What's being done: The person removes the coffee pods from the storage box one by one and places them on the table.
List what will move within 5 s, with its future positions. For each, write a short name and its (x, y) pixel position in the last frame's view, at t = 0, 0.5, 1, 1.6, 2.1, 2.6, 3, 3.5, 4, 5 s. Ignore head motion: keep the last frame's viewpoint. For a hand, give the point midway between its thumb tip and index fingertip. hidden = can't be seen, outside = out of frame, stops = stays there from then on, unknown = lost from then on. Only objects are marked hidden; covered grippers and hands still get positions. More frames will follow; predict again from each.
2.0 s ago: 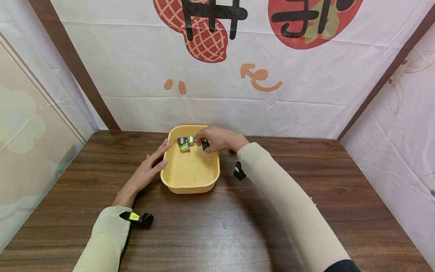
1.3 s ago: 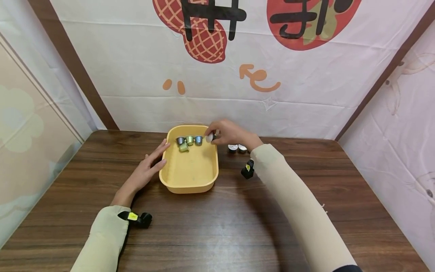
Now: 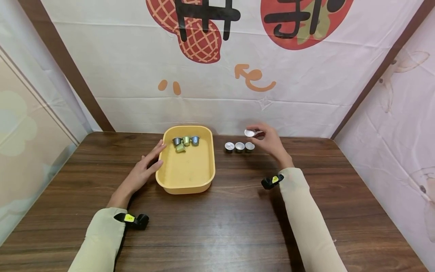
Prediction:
black coffee pod: (250, 134) (261, 140) (264, 143) (260, 148) stops
right hand: (239, 134) (250, 139) (252, 142) (249, 147) (249, 146) (249, 147) (249, 144) (252, 136) (236, 133) (196, 137)

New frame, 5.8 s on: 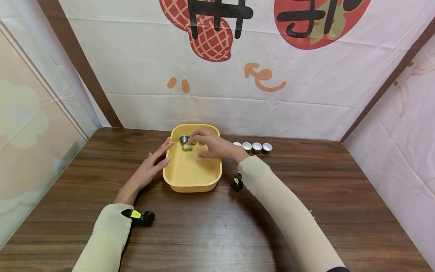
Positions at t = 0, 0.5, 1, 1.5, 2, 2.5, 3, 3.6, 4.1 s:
green coffee pod: (187, 147) (187, 147) (188, 148) (186, 152) (184, 155) (184, 156) (185, 157) (189, 146) (203, 138)
right hand: (185, 150) (180, 152) (178, 153) (179, 155) (175, 158) (175, 160) (175, 159) (179, 149) (193, 140)

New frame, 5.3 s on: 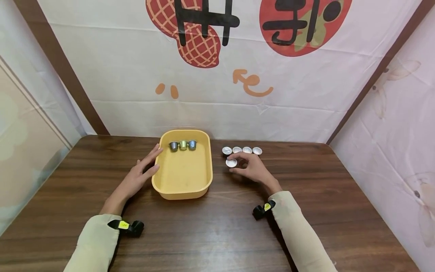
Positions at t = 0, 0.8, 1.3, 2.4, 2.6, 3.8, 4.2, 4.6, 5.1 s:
right hand: (220, 164) (219, 168) (220, 167) (221, 155) (216, 151) (178, 146) (179, 145) (182, 147) (179, 153)

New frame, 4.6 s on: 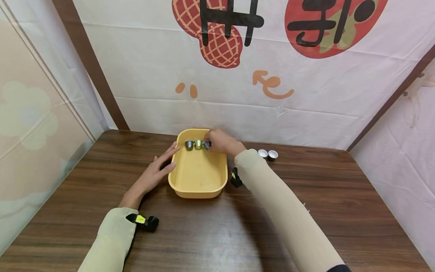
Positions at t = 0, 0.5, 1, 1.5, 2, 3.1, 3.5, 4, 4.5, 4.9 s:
blue coffee pod: (207, 145) (206, 152) (205, 155) (205, 154) (205, 146) (250, 152) (260, 157) (259, 163) (258, 167) (258, 167)
right hand: (198, 145) (195, 152) (195, 157) (194, 157) (195, 149) (237, 152) (247, 156) (247, 164) (245, 168) (246, 168)

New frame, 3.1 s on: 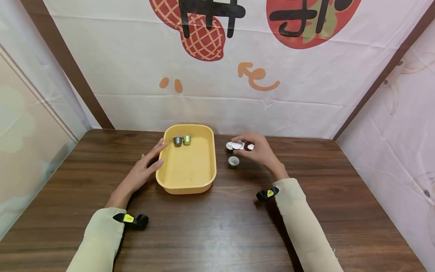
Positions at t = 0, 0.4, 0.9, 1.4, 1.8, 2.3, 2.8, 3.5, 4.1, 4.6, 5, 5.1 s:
blue coffee pod: (237, 146) (247, 151) (247, 157) (246, 161) stops
right hand: (224, 147) (234, 151) (235, 158) (234, 162) (234, 162) (235, 161) (237, 153) (201, 138) (181, 141) (177, 142) stops

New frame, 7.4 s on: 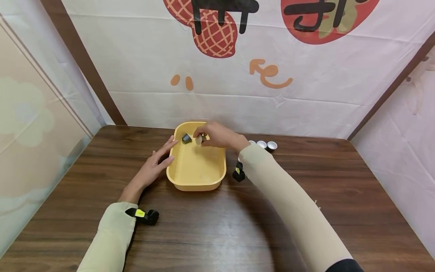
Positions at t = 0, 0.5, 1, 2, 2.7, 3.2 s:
green coffee pod: (200, 139) (218, 126) (244, 129) (270, 155) (268, 160) (268, 161)
right hand: (190, 142) (205, 128) (232, 130) (257, 154) (256, 160) (257, 161)

